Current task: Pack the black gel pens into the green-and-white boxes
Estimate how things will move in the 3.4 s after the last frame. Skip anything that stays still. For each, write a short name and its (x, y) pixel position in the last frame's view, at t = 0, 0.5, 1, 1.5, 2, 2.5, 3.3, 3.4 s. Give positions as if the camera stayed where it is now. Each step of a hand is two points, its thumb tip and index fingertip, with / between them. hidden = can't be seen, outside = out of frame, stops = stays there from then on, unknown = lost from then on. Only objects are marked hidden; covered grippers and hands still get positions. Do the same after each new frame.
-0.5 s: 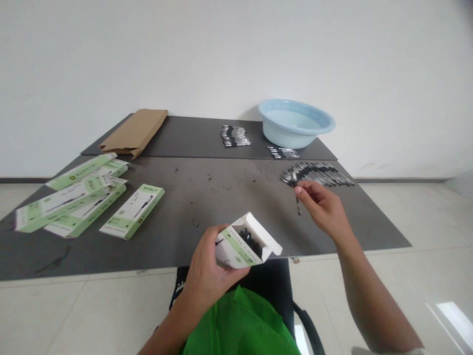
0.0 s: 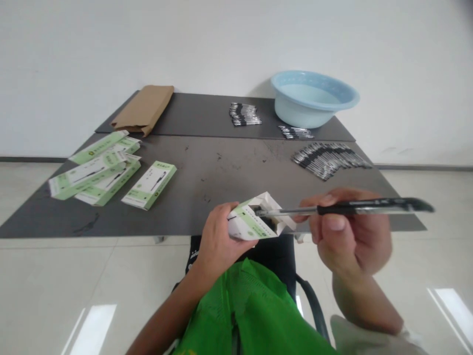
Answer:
green-and-white pen box: (253, 220) (257, 228) (252, 229) (256, 232) (239, 230) (245, 223) (258, 217) (256, 218)
black gel pen: (311, 187) (311, 204) (286, 221) hidden hidden hidden hidden hidden
black gel pen: hidden hidden hidden hidden hidden (303, 170) (354, 200) (373, 210)
left hand: (252, 233)/(239, 205) (255, 243)/(238, 212) (257, 239)/(239, 212) (258, 246)/(238, 212) (248, 239)/(227, 212) (251, 234)/(235, 205) (255, 230)/(241, 202) (253, 231)/(240, 203)

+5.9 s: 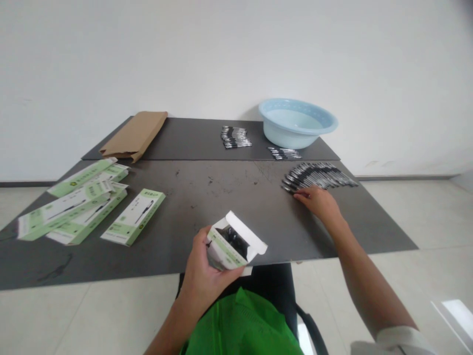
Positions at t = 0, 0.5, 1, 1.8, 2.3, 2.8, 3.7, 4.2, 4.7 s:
green-and-white pen box: (231, 246) (243, 243) (249, 251) (247, 258) (246, 264) (233, 259) (219, 246) (236, 243) (251, 255)
black gel pen: (294, 193) (327, 196) (310, 213) (272, 251) hidden hidden hidden hidden hidden
black gel pen: hidden hidden hidden hidden hidden hidden (292, 190) (328, 203) (341, 266)
left hand: (238, 259)/(216, 230) (249, 257)/(229, 229) (246, 266)/(232, 236) (249, 272)/(233, 242) (253, 280)/(225, 243) (247, 268)/(212, 245) (231, 255)/(205, 234) (243, 258)/(218, 232) (251, 267)/(234, 240)
right hand: (295, 193)/(299, 192) (328, 192)/(321, 197) unknown

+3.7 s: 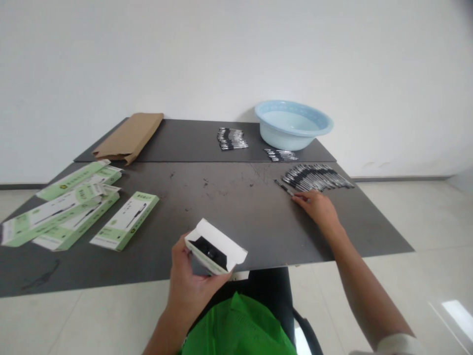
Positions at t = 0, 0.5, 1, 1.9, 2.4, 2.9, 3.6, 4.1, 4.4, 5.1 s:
green-and-white pen box: (212, 250) (230, 247) (244, 260) (243, 274) (246, 274) (233, 290) (242, 285) (233, 318) (234, 339) outside
black gel pen: (288, 191) (322, 206) (333, 272) (290, 267) hidden hidden hidden hidden hidden hidden
left hand: (224, 259)/(197, 239) (237, 262)/(212, 235) (245, 271)/(227, 244) (248, 291)/(227, 259) (253, 300)/(227, 261) (249, 283)/(209, 250) (248, 322)/(221, 260) (234, 332)/(194, 318) (240, 338)/(208, 309) outside/(205, 313)
right hand: (294, 196)/(296, 196) (309, 215)/(308, 219) (270, 273)/(271, 268) (254, 281)/(260, 264) (270, 302)/(276, 295) (315, 354)/(294, 265) (254, 275)/(251, 243) (245, 326)/(252, 296) (257, 334)/(271, 283) (253, 322)/(233, 320)

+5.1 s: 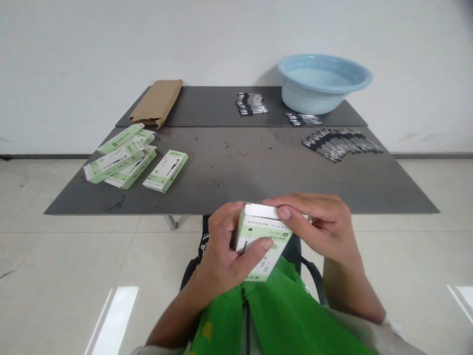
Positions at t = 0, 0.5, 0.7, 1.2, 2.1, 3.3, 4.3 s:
green-and-white pen box: (262, 240) (268, 251) (270, 255) (273, 258) (264, 259) (235, 185) (224, 158)
left hand: (266, 246)/(240, 206) (267, 258)/(246, 210) (271, 261)/(251, 216) (274, 266)/(258, 230) (262, 266)/(244, 242) (220, 186)/(215, 175) (163, 186)/(188, 195)
right hand: (275, 215)/(262, 205) (272, 253)/(265, 215) (267, 252)/(256, 213) (283, 259)/(281, 215) (279, 261)/(278, 239) (235, 197)/(234, 192) (223, 162)/(227, 168)

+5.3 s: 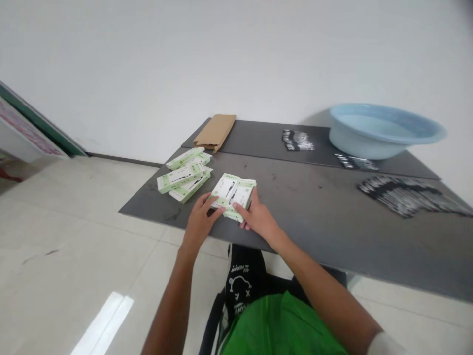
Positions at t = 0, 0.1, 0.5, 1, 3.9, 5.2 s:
green-and-white pen box: (181, 177) (181, 177) (181, 177) (188, 170) (325, 266) (316, 269)
black gel pen: hidden hidden hidden hidden outside (346, 289)
left hand: (221, 206)/(218, 198) (220, 206)/(218, 199) (210, 203)/(212, 196) (185, 179)/(175, 168) (331, 253)/(304, 232) (340, 251)/(304, 226)
right hand: (233, 205)/(251, 188) (233, 204)/(247, 188) (276, 205)/(278, 190) (355, 218)/(348, 207) (463, 311)/(444, 295) (415, 234)/(422, 221)

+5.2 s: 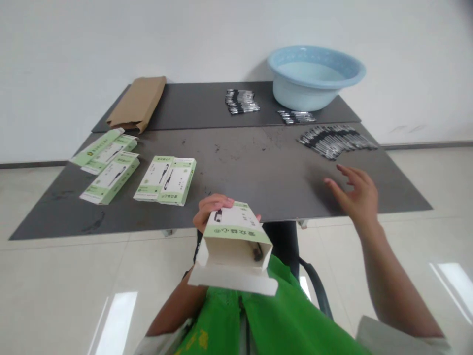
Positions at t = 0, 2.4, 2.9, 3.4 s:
green-and-white pen box: (235, 242) (250, 239) (243, 237) (235, 235)
black gel pen: hidden (353, 274) (297, 290) hidden
left hand: (260, 217)/(221, 203) (247, 217)/(227, 209) unknown
right hand: (329, 179)/(335, 166) (279, 247)/(272, 238) (270, 274)/(255, 252) (341, 242)/(349, 206)

